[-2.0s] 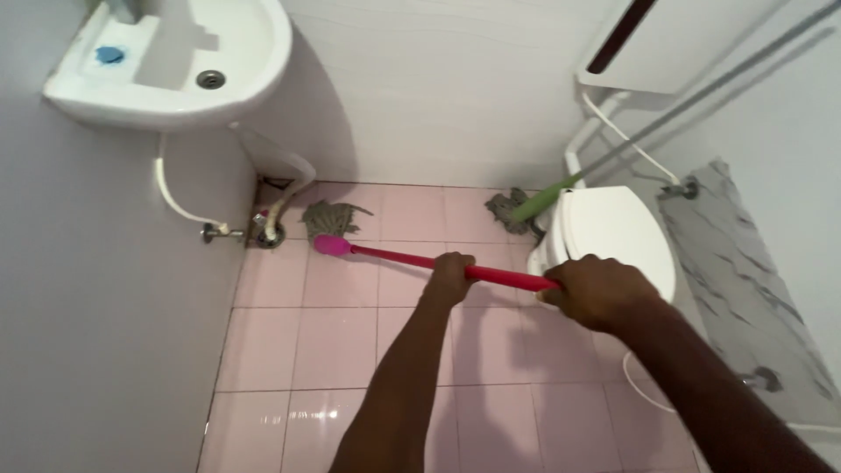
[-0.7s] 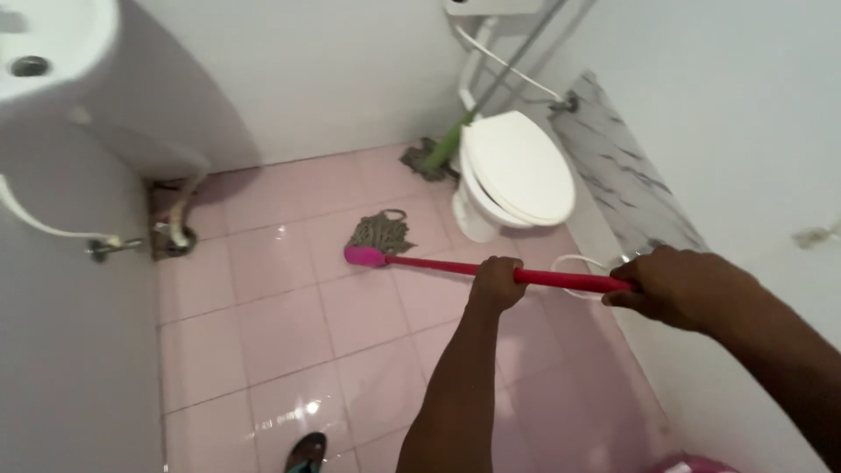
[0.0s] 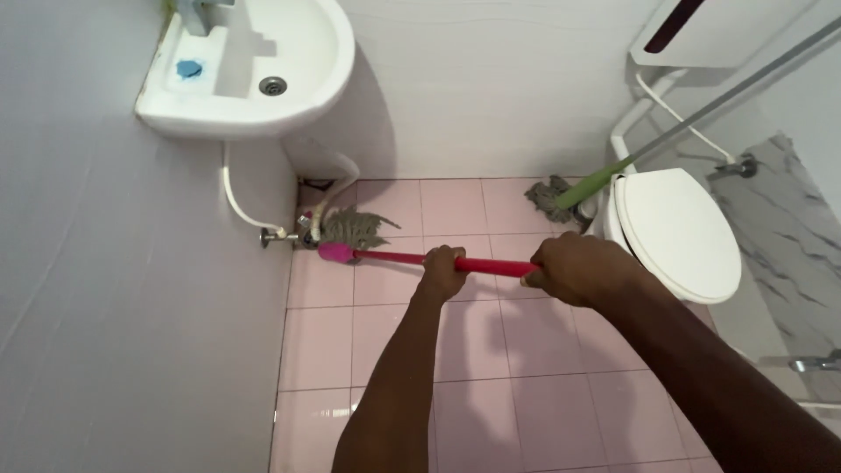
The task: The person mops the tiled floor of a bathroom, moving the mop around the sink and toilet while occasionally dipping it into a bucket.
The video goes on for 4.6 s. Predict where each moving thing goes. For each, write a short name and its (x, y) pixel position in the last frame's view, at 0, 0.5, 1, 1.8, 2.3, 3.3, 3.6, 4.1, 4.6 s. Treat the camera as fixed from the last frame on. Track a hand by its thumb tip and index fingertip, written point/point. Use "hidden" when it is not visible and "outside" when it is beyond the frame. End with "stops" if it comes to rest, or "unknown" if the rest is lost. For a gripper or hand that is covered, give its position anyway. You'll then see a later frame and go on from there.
red-handled string mop with pink head cap: (405, 258) (486, 241) (696, 339) (722, 450) (601, 357) (403, 272) (406, 266) (441, 279) (646, 320)
left hand: (467, 269)/(461, 270) (560, 243)/(552, 244) outside/(827, 377) outside (687, 393)/(681, 394) (470, 285)/(468, 286) (476, 277)/(472, 277) (511, 293)/(503, 290) (768, 372)/(744, 356)
right hand: (526, 285)/(545, 278) (670, 269)/(675, 261) outside outside outside (518, 307)/(554, 308) (523, 290)/(558, 291) (590, 317)/(609, 314) outside

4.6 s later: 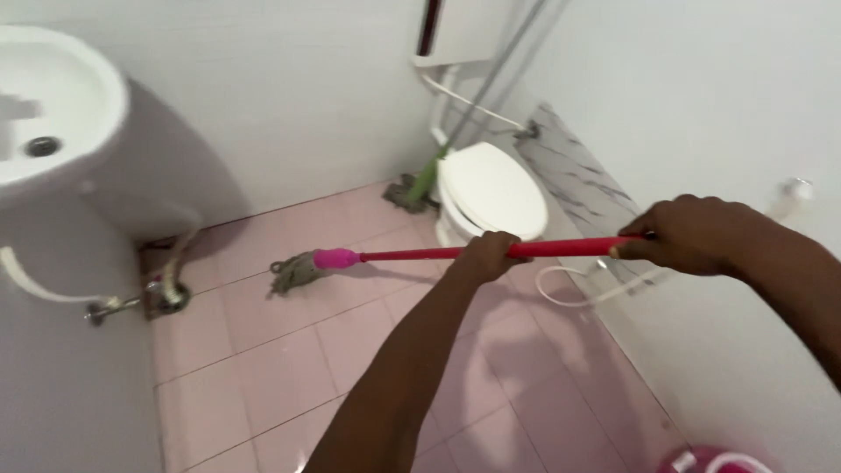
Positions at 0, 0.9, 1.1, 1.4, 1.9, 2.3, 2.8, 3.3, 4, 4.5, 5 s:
red-handled string mop with pink head cap: (434, 254) (697, 411) (680, 410) (618, 368) (508, 328) (392, 316) (242, 307) (217, 299) (326, 269) (593, 344) (756, 437)
left hand: (529, 263)/(517, 259) outside/(782, 467) (779, 468)/(762, 452) (725, 411)/(697, 401) (609, 336)/(585, 333) (480, 309)/(467, 311) (332, 286)/(323, 289) (316, 278)/(302, 284) (430, 260)/(420, 262) (691, 388)/(669, 378) outside
right hand: (613, 257)/(627, 250) outside outside outside (695, 365)/(725, 344) (534, 333)/(556, 315) (341, 302)/(367, 276) (317, 290)/(344, 268) (485, 261)/(507, 248) (819, 450)/outside outside

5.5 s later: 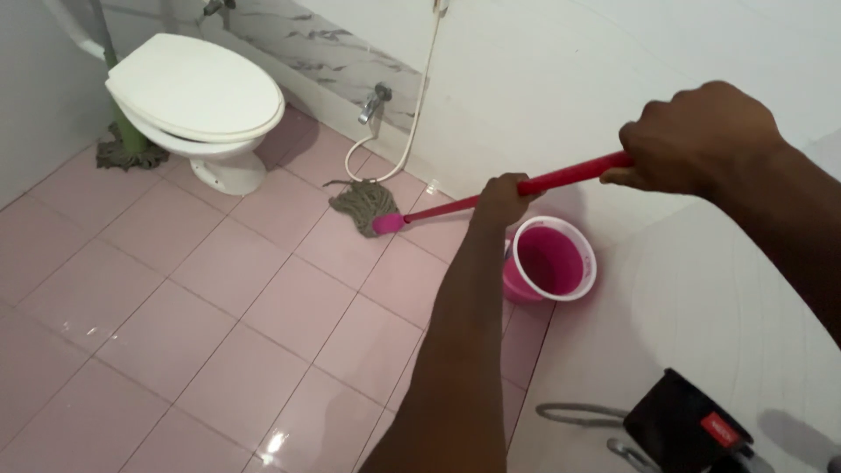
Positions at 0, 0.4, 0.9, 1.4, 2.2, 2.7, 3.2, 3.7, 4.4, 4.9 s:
red-handled string mop with pink head cap: (457, 206) (368, 220) (198, 272) (9, 355) outside outside outside outside (337, 245) (474, 249)
left hand: (543, 191)/(533, 193) (463, 182)/(450, 189) (317, 182)/(311, 184) (165, 229)/(169, 236) outside outside outside outside (430, 231)/(421, 229) (553, 247)/(549, 246)
right hand: (619, 184)/(666, 163) (498, 169)/(550, 140) (269, 165)/(315, 114) (34, 232)/(78, 163) outside outside outside outside (475, 243)/(517, 232) (697, 256)/(696, 252)

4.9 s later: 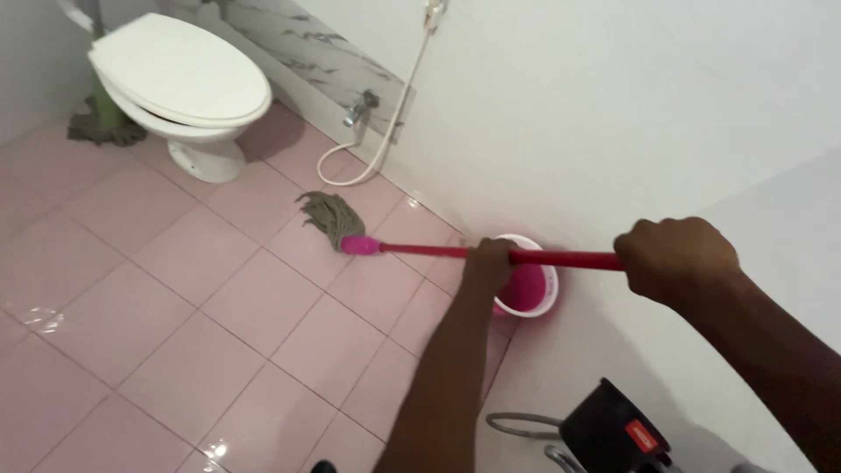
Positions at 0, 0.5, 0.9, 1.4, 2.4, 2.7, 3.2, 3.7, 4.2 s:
red-handled string mop with pink head cap: (443, 251) (355, 260) (223, 277) outside outside outside outside (14, 334) (389, 332)
left hand: (518, 259)/(514, 257) (449, 244)/(440, 244) (345, 233)/(335, 234) (150, 240)/(144, 248) outside outside outside (192, 273)/(183, 273) (482, 305)/(473, 307)
right hand: (639, 269)/(639, 267) (557, 229)/(563, 229) (401, 191)/(414, 196) (93, 179)/(122, 182) outside outside outside (233, 292)/(237, 270) (609, 370)/(605, 366)

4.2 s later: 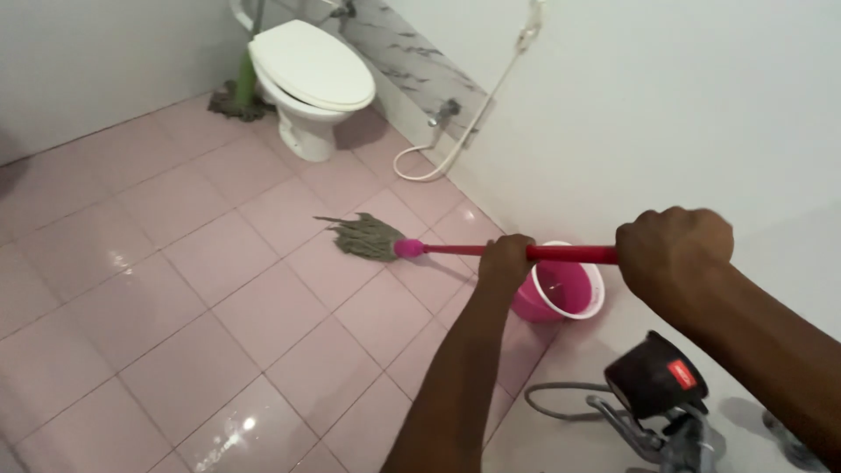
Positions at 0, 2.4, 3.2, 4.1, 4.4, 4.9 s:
red-handled string mop with pink head cap: (465, 250) (166, 243) outside (135, 225) (265, 228) (448, 270)
left hand: (540, 253)/(531, 255) (282, 211)/(275, 215) (97, 202)/(87, 207) (254, 211)/(245, 217) (364, 218)/(353, 221) (540, 270)/(536, 263)
right hand: (650, 264)/(647, 269) (341, 122)/(357, 122) (58, 155)/(85, 150) (290, 184)/(304, 183) (439, 199)/(454, 196) unknown

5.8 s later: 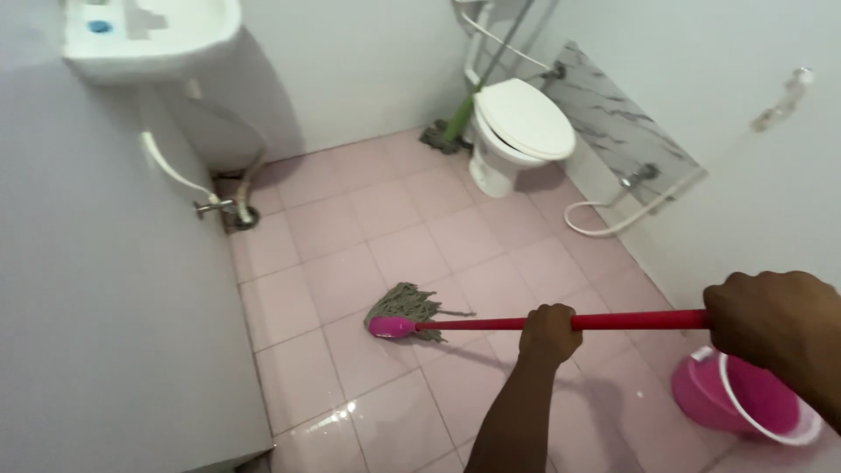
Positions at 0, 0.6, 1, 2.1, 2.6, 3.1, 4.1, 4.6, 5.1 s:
red-handled string mop with pink head cap: (491, 325) (373, 254) (314, 226) (394, 225) (604, 362) (639, 455) (392, 322) (296, 259) (280, 243)
left hand: (573, 324)/(569, 325) (449, 244)/(447, 247) (386, 227)/(387, 230) (481, 229)/(473, 231) (719, 395)/(706, 390) outside (483, 322)/(472, 324) (369, 264)/(367, 269) (355, 256)/(350, 260)
right hand: (728, 329)/(737, 330) (535, 206)/(539, 215) (436, 207)/(447, 205) (577, 225)/(579, 225) outside outside (565, 339)/(579, 330) (412, 263)/(423, 257) (393, 254)/(404, 248)

